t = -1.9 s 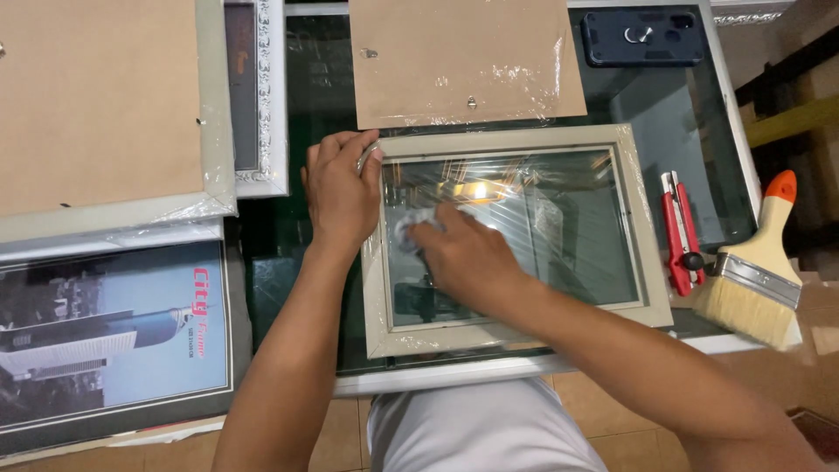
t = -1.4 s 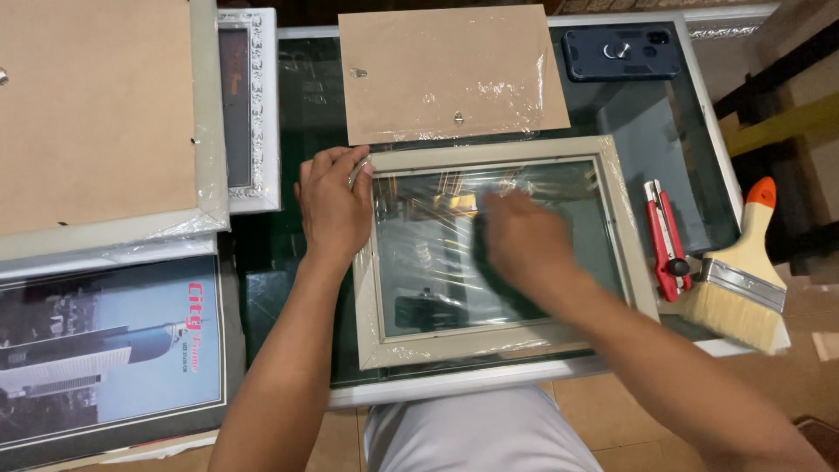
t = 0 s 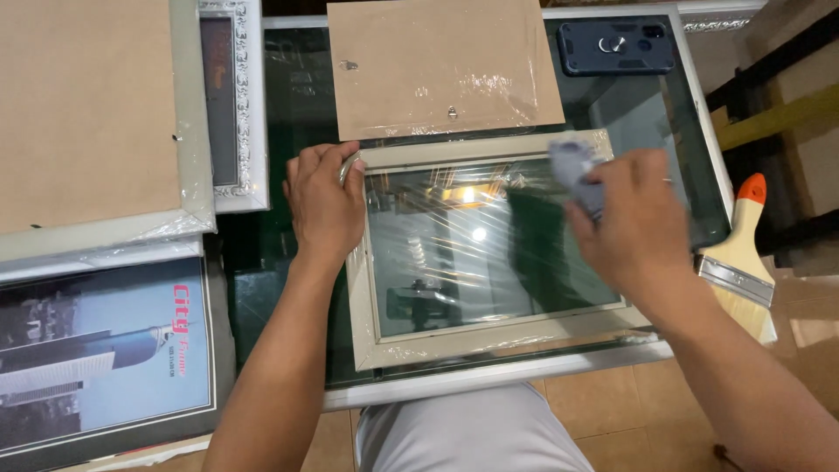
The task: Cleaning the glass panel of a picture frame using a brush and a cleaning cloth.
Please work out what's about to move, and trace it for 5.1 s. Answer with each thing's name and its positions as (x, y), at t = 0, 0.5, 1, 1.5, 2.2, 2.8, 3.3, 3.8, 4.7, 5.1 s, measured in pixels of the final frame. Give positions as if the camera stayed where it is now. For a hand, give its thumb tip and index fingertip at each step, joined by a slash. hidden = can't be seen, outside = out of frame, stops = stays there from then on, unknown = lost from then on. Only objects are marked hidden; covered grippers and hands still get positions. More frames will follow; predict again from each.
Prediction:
grey-blue cleaning cloth: (578, 177) (530, 234) (528, 235) (531, 251) (530, 235) (528, 230) (530, 230) (498, 223) (486, 227) (523, 262)
left hand: (356, 164)/(356, 148) (356, 165)/(356, 149) (357, 166)/(356, 150) (356, 160)/(332, 133) (477, 261)/(473, 245) (499, 262)/(496, 248) (505, 299)/(507, 259) (508, 305)/(511, 262) (456, 294)/(475, 250) (512, 241)/(509, 231)
right hand: (572, 213)/(598, 175) (546, 263)/(553, 231) (532, 263)/(552, 247) (569, 283)/(556, 227) (513, 285)/(510, 272) (515, 282)/(501, 269) (565, 249)/(595, 208) (533, 250)/(544, 227) (488, 278)/(489, 261) (551, 224)/(545, 226)

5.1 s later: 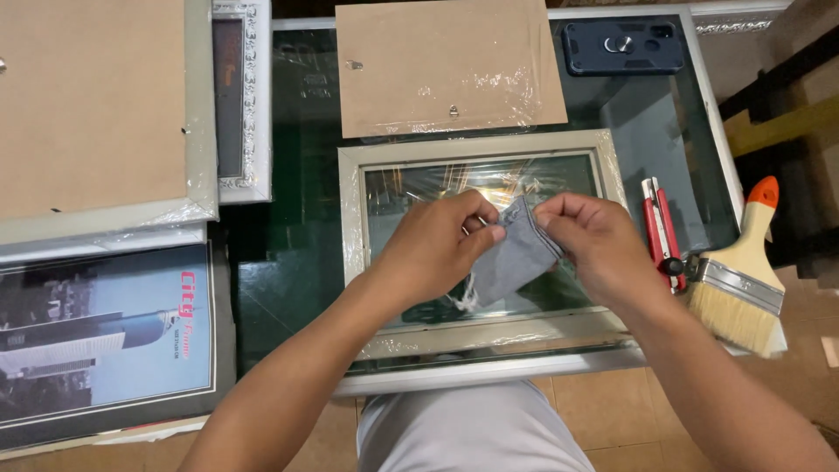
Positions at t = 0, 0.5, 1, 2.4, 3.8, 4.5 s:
grey-blue cleaning cloth: (511, 256) (500, 222) (530, 204) (406, 185) (390, 252) (521, 204)
left hand: (498, 233)/(497, 224) (457, 170)/(461, 163) (356, 187)/(345, 145) (416, 355)/(344, 241) (420, 353)/(348, 241) (423, 355)/(353, 239)
right hand: (541, 219)/(535, 222) (508, 265)/(489, 244) (511, 253)/(542, 197) (421, 220)/(391, 191) (402, 253)/(379, 228) (530, 243)/(528, 221)

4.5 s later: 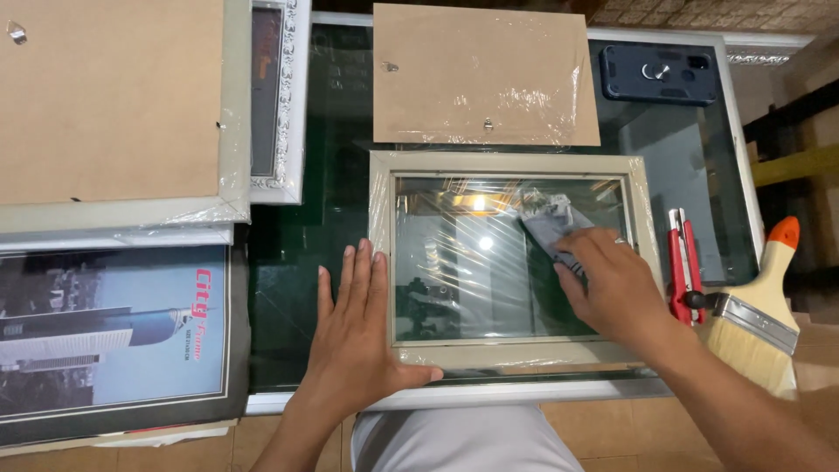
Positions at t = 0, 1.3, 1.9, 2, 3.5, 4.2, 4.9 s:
grey-blue cleaning cloth: (553, 228) (410, 206) (499, 295) (562, 296) (484, 204) (624, 273) (628, 253)
right hand: (560, 270)/(560, 247) (429, 227)/(411, 198) (519, 309)/(481, 308) (585, 310)/(544, 306) (498, 229)/(483, 190) (654, 303)/(621, 264) (634, 264)/(621, 239)

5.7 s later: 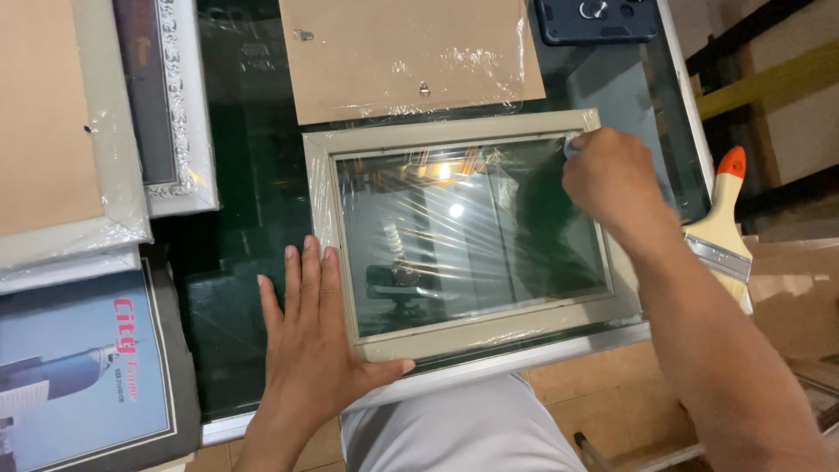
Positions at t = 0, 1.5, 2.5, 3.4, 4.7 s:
grey-blue cleaning cloth: (574, 147) (401, 253) (502, 189) (354, 171) (366, 290)
right hand: (584, 164)/(573, 150) (429, 291)/(393, 253) (505, 200)/(497, 173) (381, 191)/(346, 166) (395, 315)/(354, 298)

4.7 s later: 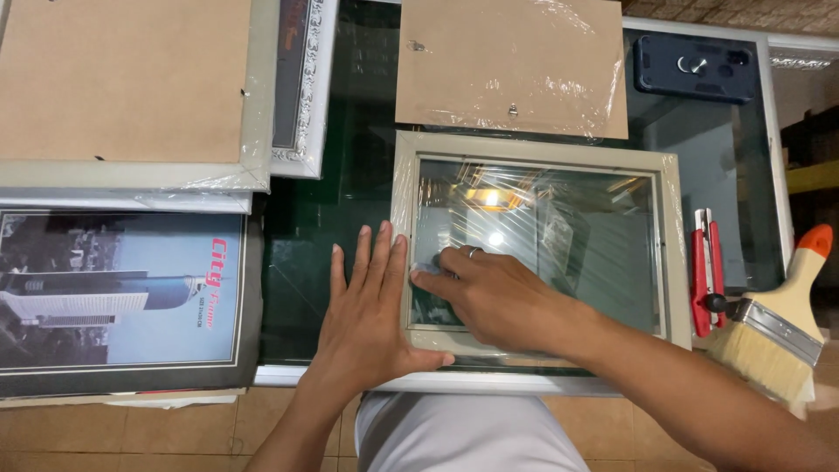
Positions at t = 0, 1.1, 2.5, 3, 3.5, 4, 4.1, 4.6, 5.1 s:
grey-blue cleaning cloth: (430, 273) (494, 304) (461, 230) (550, 196) (592, 182) (465, 173) (435, 169) (433, 256) (582, 200)
right hand: (452, 301)/(418, 277) (511, 306)/(475, 317) (478, 255)/(455, 226) (546, 224)/(540, 189) (603, 200)/(589, 170) (472, 201)/(463, 165) (447, 190)/(435, 174) (443, 276)/(428, 255) (591, 223)/(577, 207)

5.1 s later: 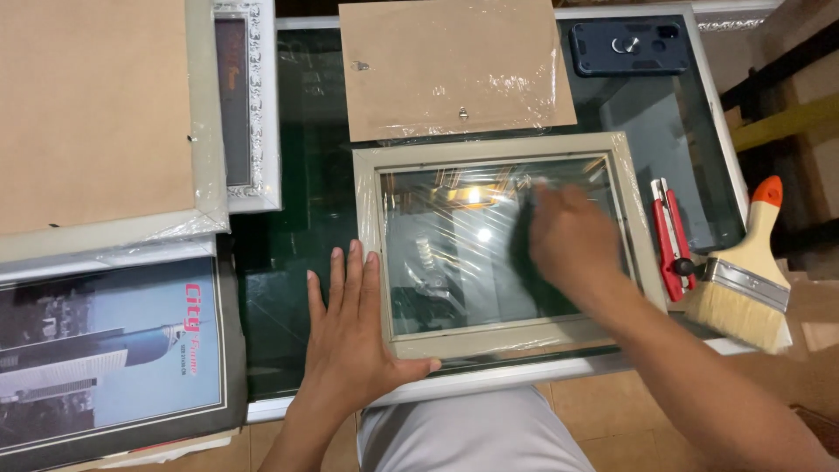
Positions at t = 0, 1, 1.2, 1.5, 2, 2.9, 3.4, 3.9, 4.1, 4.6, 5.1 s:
grey-blue cleaning cloth: (541, 189) (431, 188) (571, 164) (543, 208) (461, 225) (461, 197) (544, 192) (579, 198) (582, 196) (601, 231) (621, 267)
left hand: (441, 365)/(372, 255) (375, 203)/(374, 162) (373, 205)/(373, 162) (441, 214)/(423, 169) (460, 216)/(457, 183) (467, 188)/(464, 171) (541, 187)/(537, 173) (584, 175)/(581, 165) (580, 183)/(577, 179) (596, 237)/(591, 240) (615, 271)/(640, 292)
right hand: (553, 209)/(539, 196) (442, 211)/(432, 193) (578, 186)/(575, 172) (545, 191)/(551, 171) (517, 203)/(524, 169) (613, 146)/(612, 125) (613, 146)/(614, 126) (604, 148)/(610, 128) (600, 152)/(607, 133) (607, 151)/(606, 135) (602, 156)/(607, 124)

